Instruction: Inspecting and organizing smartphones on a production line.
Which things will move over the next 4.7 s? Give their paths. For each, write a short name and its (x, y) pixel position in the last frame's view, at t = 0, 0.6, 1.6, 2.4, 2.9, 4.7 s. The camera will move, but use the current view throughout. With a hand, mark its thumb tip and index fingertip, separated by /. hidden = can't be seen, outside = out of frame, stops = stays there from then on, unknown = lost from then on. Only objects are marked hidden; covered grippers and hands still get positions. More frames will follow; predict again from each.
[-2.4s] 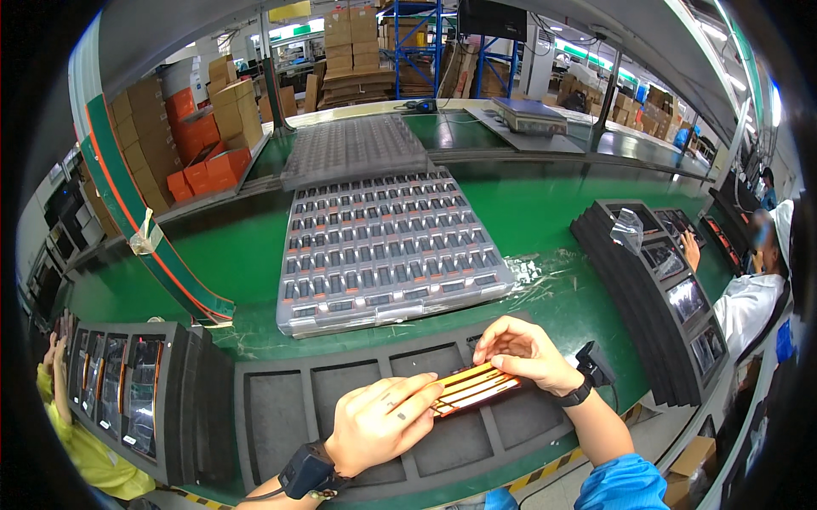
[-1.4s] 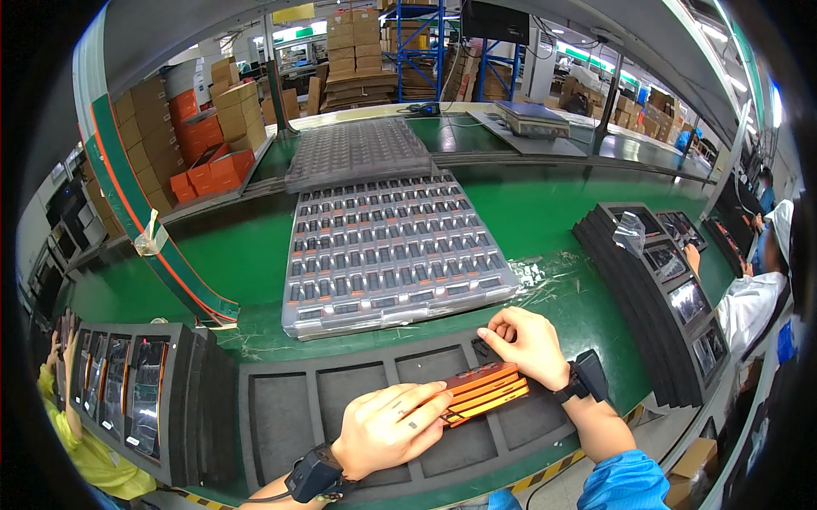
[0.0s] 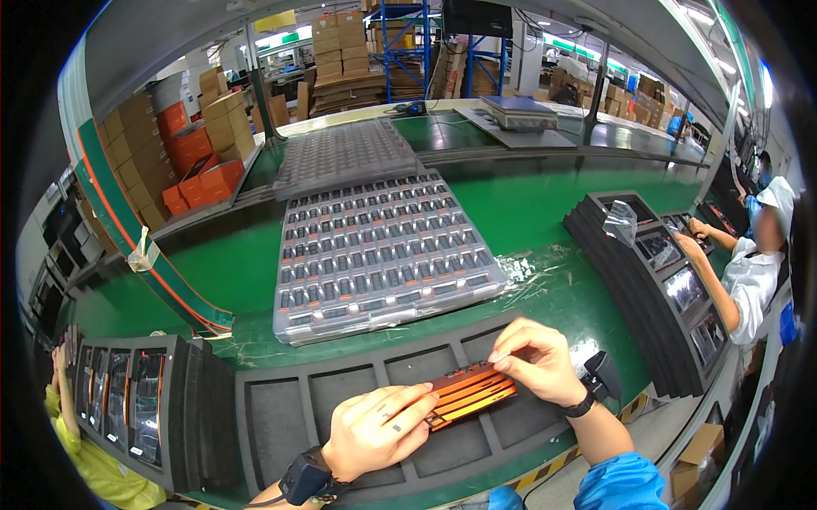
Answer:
right hand: (494, 365)/(493, 354) (484, 371)/(489, 365) (485, 390)/(489, 376) (482, 381)/(485, 373) (485, 377)/(483, 373) (478, 384)/(459, 373)

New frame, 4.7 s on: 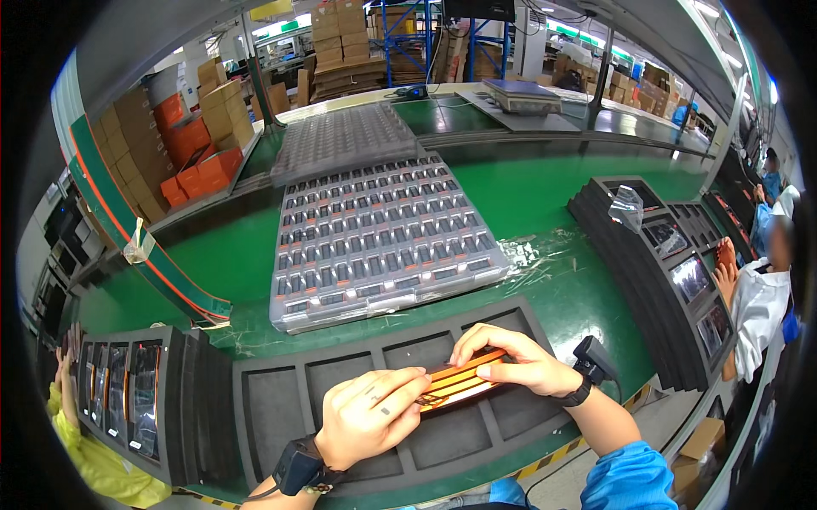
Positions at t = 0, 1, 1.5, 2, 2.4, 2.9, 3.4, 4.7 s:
left hand: (411, 401)/(424, 381) (406, 399)/(424, 379) (404, 401)/(425, 381) (407, 401)/(426, 382) (416, 404)/(429, 383) (411, 393)/(426, 376) (420, 399)/(438, 380) (401, 387)/(416, 371)
right hand: (480, 374)/(461, 362) (482, 370)/(470, 359) (476, 375)/(472, 360) (477, 373)/(482, 356) (474, 376)/(475, 355) (460, 385)/(457, 363) (464, 400)/(464, 390) (490, 351)/(494, 343)

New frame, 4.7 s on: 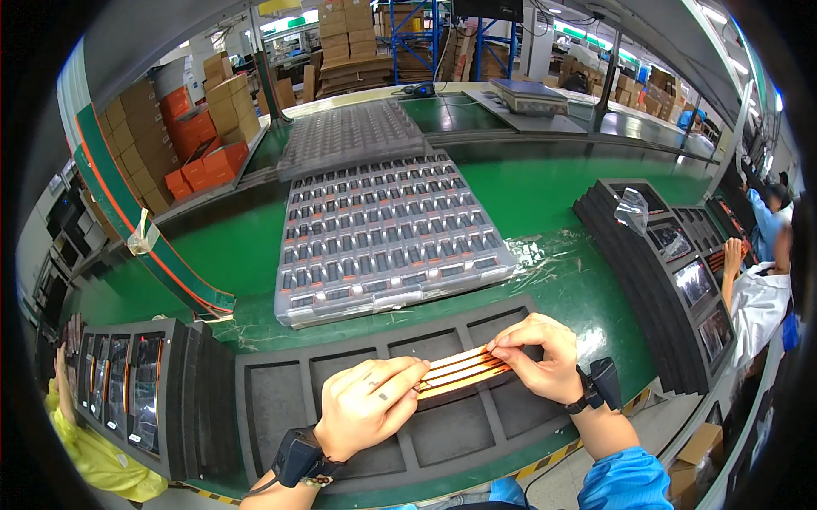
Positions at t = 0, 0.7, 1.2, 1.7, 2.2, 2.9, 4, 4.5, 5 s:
left hand: (406, 383)/(421, 367) (413, 393)/(427, 370) (423, 408)/(439, 374) (417, 409)/(439, 377) (422, 413)/(440, 381) unknown
right hand: (495, 349)/(499, 341) (490, 355)/(492, 346) (493, 356)/(493, 350) (493, 356)/(493, 351) (492, 357)/(493, 352) (492, 359)/(491, 354) (505, 357)/(512, 348) (502, 363)/(511, 356) (503, 364)/(512, 359)

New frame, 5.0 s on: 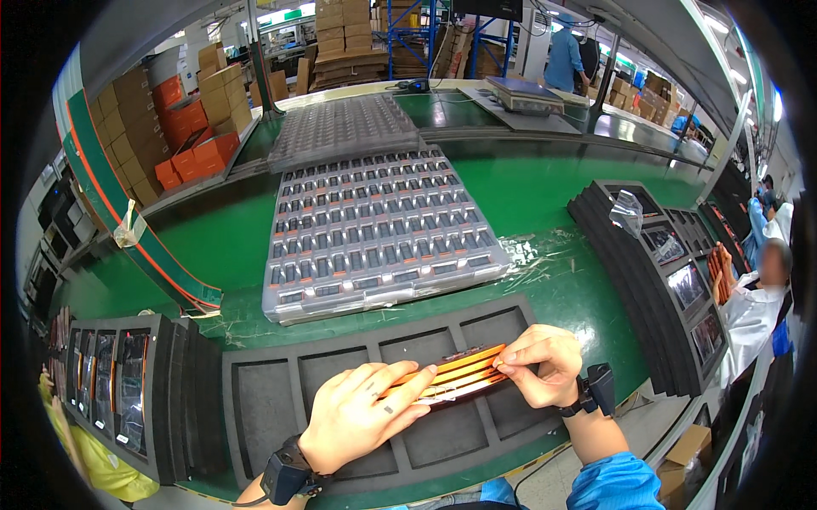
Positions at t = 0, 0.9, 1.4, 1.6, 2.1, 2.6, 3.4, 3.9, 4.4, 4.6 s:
left hand: (420, 408)/(428, 370) (426, 416)/(438, 377) (424, 413)/(439, 376) (424, 413)/(439, 375) (433, 412)/(443, 377) (433, 417)/(444, 383) (432, 433)/(448, 387) unknown
right hand: (497, 364)/(506, 360) (503, 372)/(510, 372) (494, 379)/(504, 380) (509, 369)/(507, 375) (462, 404)/(463, 396) (458, 407)/(461, 402) (465, 409)/(467, 402) stops

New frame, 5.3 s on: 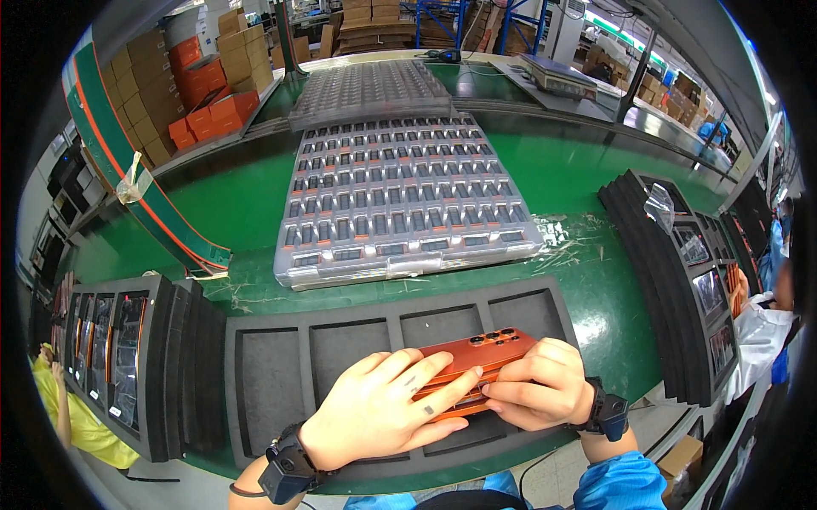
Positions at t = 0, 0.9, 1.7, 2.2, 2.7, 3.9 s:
left hand: (455, 422)/(474, 375) (461, 433)/(479, 381) (457, 430)/(476, 380) (454, 428)/(473, 379) (451, 430)/(473, 379) (440, 388)/(437, 340)
right hand: (488, 399)/(491, 391) (487, 404)/(487, 396) (494, 415)/(491, 399) (487, 419)/(505, 406) (509, 395)/(519, 387) (521, 360)/(530, 352)

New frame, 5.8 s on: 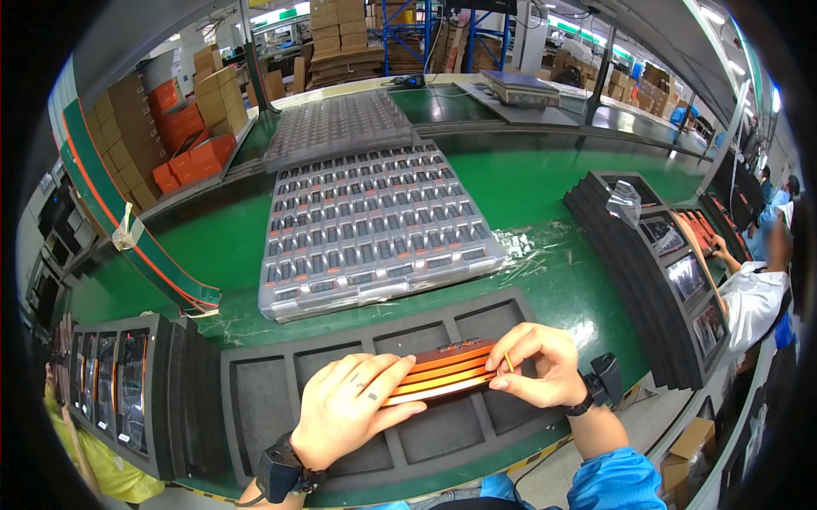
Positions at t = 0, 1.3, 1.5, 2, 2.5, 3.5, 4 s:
stack of orange smartphones: (440, 374) (436, 379) (435, 379) (437, 374) (437, 372) (437, 370) (437, 357)
small orange-edged SIM tray: (508, 363) (495, 376) (498, 375) (491, 373) hidden hidden hidden
left hand: (419, 404)/(409, 361) (424, 422)/(417, 369) unknown
right hand: (489, 383)/(507, 369) (476, 392)/(494, 381) (476, 393)/(498, 382) (487, 370)/(503, 355) (485, 373)/(499, 367) (487, 385)/(496, 382) (499, 343)/(494, 355)

